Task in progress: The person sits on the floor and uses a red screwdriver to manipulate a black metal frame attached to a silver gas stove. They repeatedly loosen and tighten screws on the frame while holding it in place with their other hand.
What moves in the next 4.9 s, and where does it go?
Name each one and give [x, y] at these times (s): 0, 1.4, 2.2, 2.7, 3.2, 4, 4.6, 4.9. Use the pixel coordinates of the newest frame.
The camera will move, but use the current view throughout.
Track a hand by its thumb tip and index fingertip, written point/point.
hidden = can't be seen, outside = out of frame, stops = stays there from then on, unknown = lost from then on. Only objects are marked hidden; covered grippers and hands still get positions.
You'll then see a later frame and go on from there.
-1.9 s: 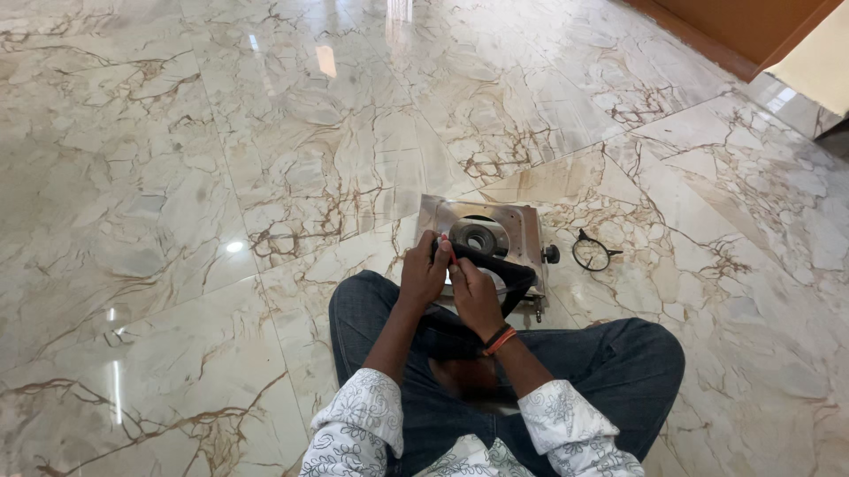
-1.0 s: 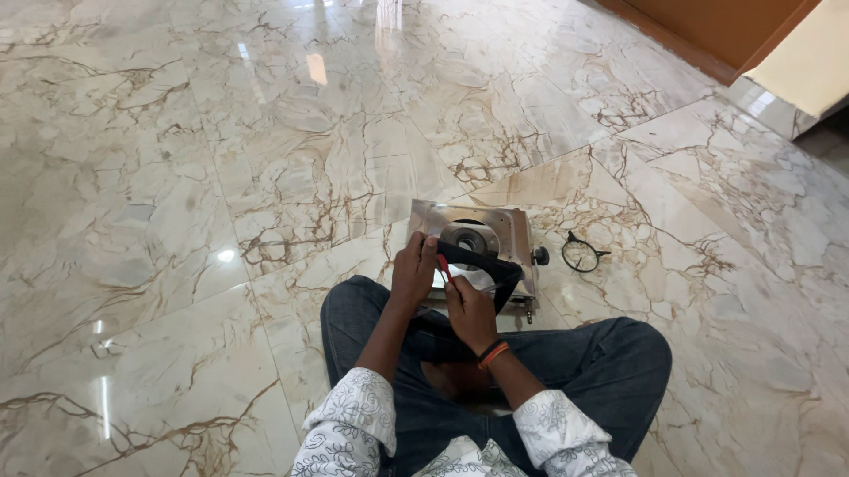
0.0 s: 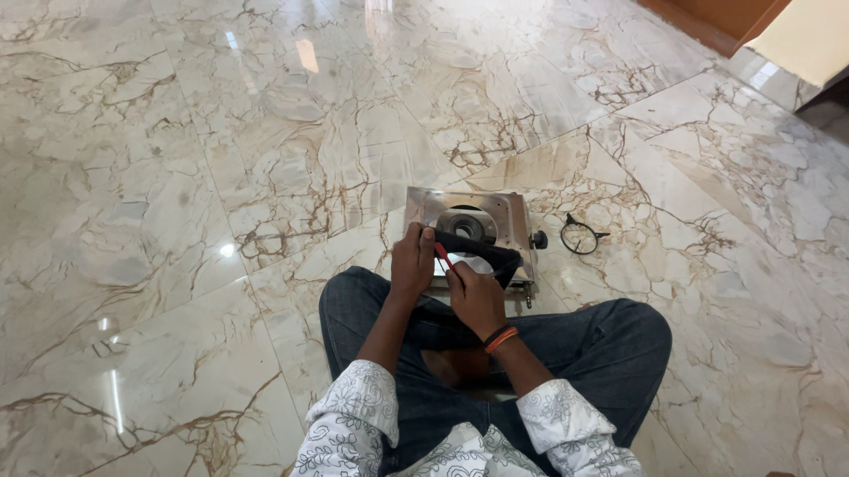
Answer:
black square metal stove frame: [480, 252] [479, 249] [465, 262] [461, 258] [453, 249] [457, 251] stops
red toothbrush-like tool: [450, 266] [455, 260] [457, 272] [463, 272] [465, 267] [467, 273] [460, 276] [450, 283]
left hand: [430, 226]/[430, 236] [439, 230]/[432, 244] [412, 264]/[420, 275] [408, 263]/[417, 271] [412, 251]/[419, 263] stops
right hand: [447, 268]/[451, 270] [452, 266]/[455, 270] [454, 277]/[456, 280] [459, 279]/[460, 279] [460, 271]/[458, 271] [465, 269]/[457, 277] [458, 280]/[457, 285] [449, 288]/[451, 289]

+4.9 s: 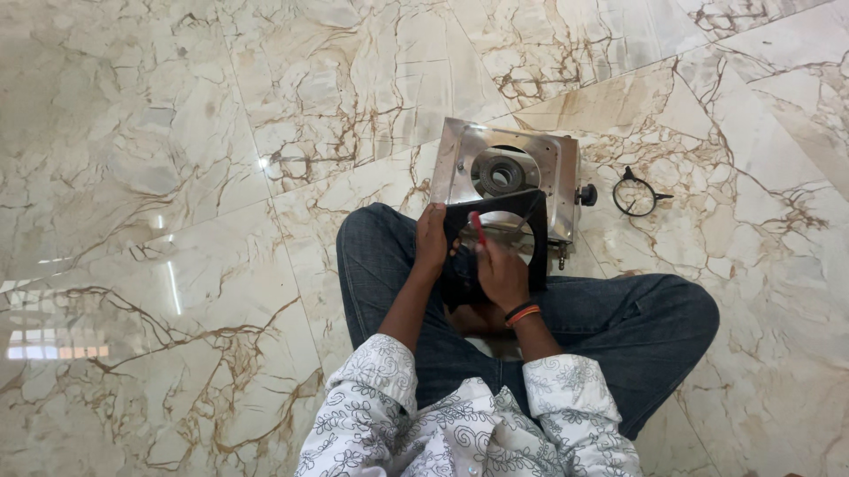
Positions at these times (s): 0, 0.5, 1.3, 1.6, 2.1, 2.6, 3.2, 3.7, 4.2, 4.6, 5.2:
red toothbrush-like tool: [482, 238] [478, 238] [485, 234] [486, 234] [497, 226] [486, 231] [490, 231] [482, 237] [492, 229] [482, 237] [484, 232]

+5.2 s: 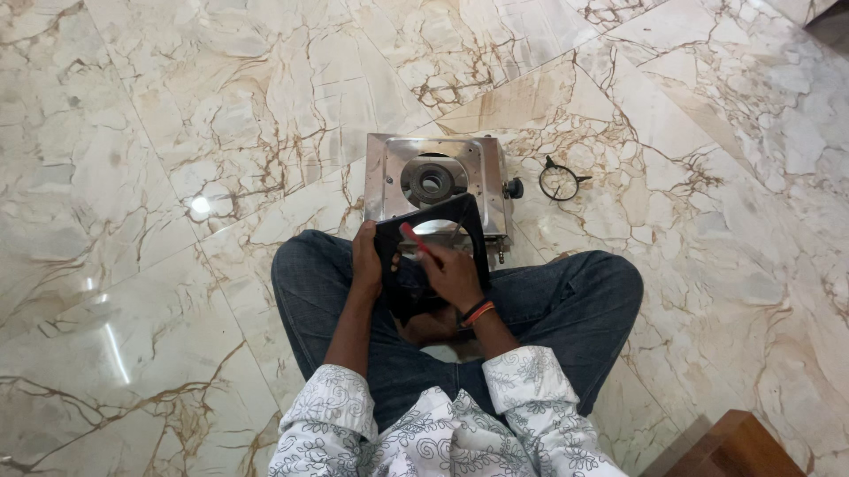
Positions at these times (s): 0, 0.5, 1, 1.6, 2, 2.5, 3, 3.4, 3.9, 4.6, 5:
black square metal stove frame: [428, 215] [420, 219] [419, 218] [428, 217] [428, 215] [426, 218] [422, 221] [422, 232] [410, 262] [425, 262] [441, 265]
red toothbrush-like tool: [421, 245] [434, 237] [435, 230] [413, 251] [421, 243] [449, 241] [450, 254] [444, 253] [436, 251] [444, 239] [463, 251]
left hand: [367, 221]/[387, 231] [369, 223]/[387, 229] [369, 223]/[387, 228] [370, 222]/[389, 231] [371, 223]/[388, 230] [372, 224]/[389, 231] [382, 231]/[393, 232] [386, 249]/[395, 229] [422, 227]/[431, 227] [433, 233]/[436, 221] [447, 230]/[446, 221]
right hand: [419, 254]/[420, 248] [431, 245]/[432, 237] [439, 242]/[439, 224] [422, 257]/[424, 251] [427, 256]/[429, 253] [443, 243]/[445, 245] [443, 243]/[443, 250] [440, 244]/[434, 254] [431, 248]/[424, 258] [439, 232]/[433, 256] [460, 239]/[452, 264]

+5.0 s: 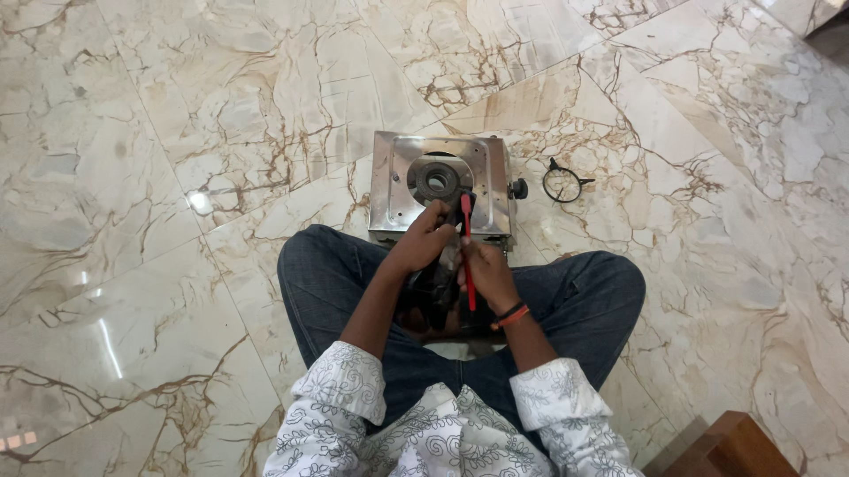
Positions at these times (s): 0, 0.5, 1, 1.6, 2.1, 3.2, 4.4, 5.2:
left hand: [453, 227]/[452, 218] [458, 232]/[454, 218] [456, 228]/[455, 217] [465, 234]/[459, 224] [463, 228]/[460, 217] [464, 230]/[461, 218] [466, 235]/[465, 226] [474, 233]/[467, 222]

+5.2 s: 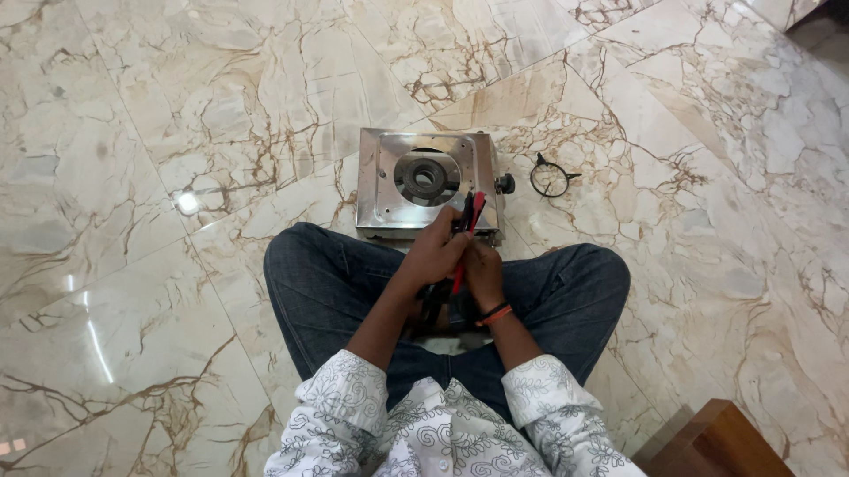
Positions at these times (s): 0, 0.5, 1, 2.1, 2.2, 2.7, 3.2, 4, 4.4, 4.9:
red toothbrush-like tool: [468, 238] [460, 263] [468, 240] [468, 241] [472, 232] [463, 233] [474, 227] [462, 239] [467, 239] [542, 273]
left hand: [467, 232]/[460, 221] [465, 231]/[464, 220] [455, 230]/[451, 218] [446, 227]/[445, 214] [445, 228]/[443, 215] [441, 229]/[442, 216] [452, 225]/[447, 212] [452, 227]/[450, 216] [455, 228]/[452, 214] [450, 225]/[444, 207]
right hand: [466, 247]/[457, 261] [462, 251]/[450, 268] [474, 243]/[456, 267] [471, 245]/[459, 275] [472, 245]/[461, 273] [466, 240]/[458, 268] [477, 240]/[465, 266] [463, 244]/[458, 276] [469, 248]/[467, 276] [547, 285]/[553, 318]

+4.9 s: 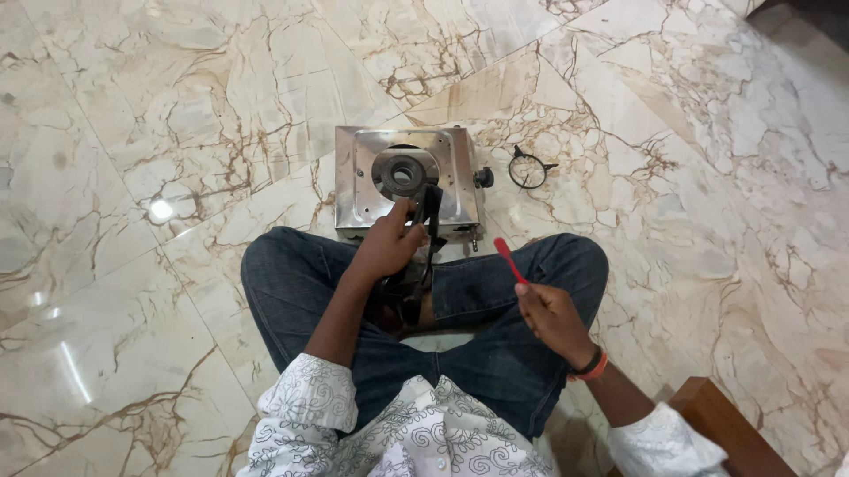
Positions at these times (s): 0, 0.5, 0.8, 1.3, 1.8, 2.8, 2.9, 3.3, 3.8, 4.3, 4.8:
black square metal stove frame: [424, 252] [425, 257] [430, 256] [421, 236] [379, 178] [371, 196] stops
red toothbrush-like tool: [515, 272] [489, 177] [488, 172] [492, 173] [446, 202] [437, 199] [436, 199] [425, 207] [421, 210] [417, 209] [426, 201]
left hand: [422, 227]/[416, 209] [427, 260]/[429, 230] [426, 299]/[427, 250] [408, 288]/[422, 226] [361, 220]/[382, 171] [349, 236]/[372, 198] [351, 237]/[373, 200] [364, 220]/[371, 197] [352, 229]/[371, 201] [346, 224]/[371, 197] [349, 222]/[369, 198]
right hand: [520, 284]/[527, 316] [487, 188]/[476, 215] [486, 185]/[480, 208] [490, 186]/[485, 206] [442, 213]/[449, 223] [435, 210]/[439, 201] [434, 211]/[438, 204] [428, 217]/[432, 211] stops

